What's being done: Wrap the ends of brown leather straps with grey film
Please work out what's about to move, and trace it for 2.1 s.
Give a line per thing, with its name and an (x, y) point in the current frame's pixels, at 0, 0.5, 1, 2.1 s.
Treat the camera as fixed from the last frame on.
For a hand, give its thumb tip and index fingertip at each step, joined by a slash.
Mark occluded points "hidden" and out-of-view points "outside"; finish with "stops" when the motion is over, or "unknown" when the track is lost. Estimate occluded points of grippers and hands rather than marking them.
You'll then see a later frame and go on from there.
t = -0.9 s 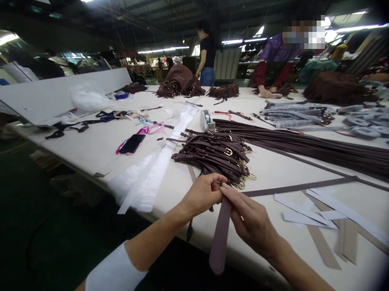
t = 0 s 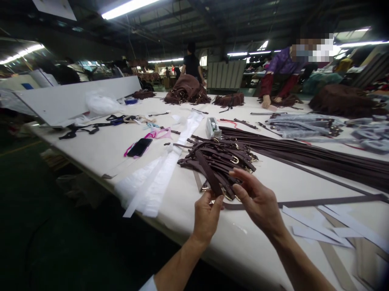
long brown leather strap with gold buckle: (284, 204) (281, 208) (290, 211) (237, 239)
left hand: (224, 195)/(223, 191) (222, 193)/(222, 193) (223, 205)/(226, 207) (218, 221)/(216, 209)
right hand: (230, 186)/(229, 171) (232, 208)/(236, 223) (229, 202)/(236, 216) (219, 189)/(219, 185)

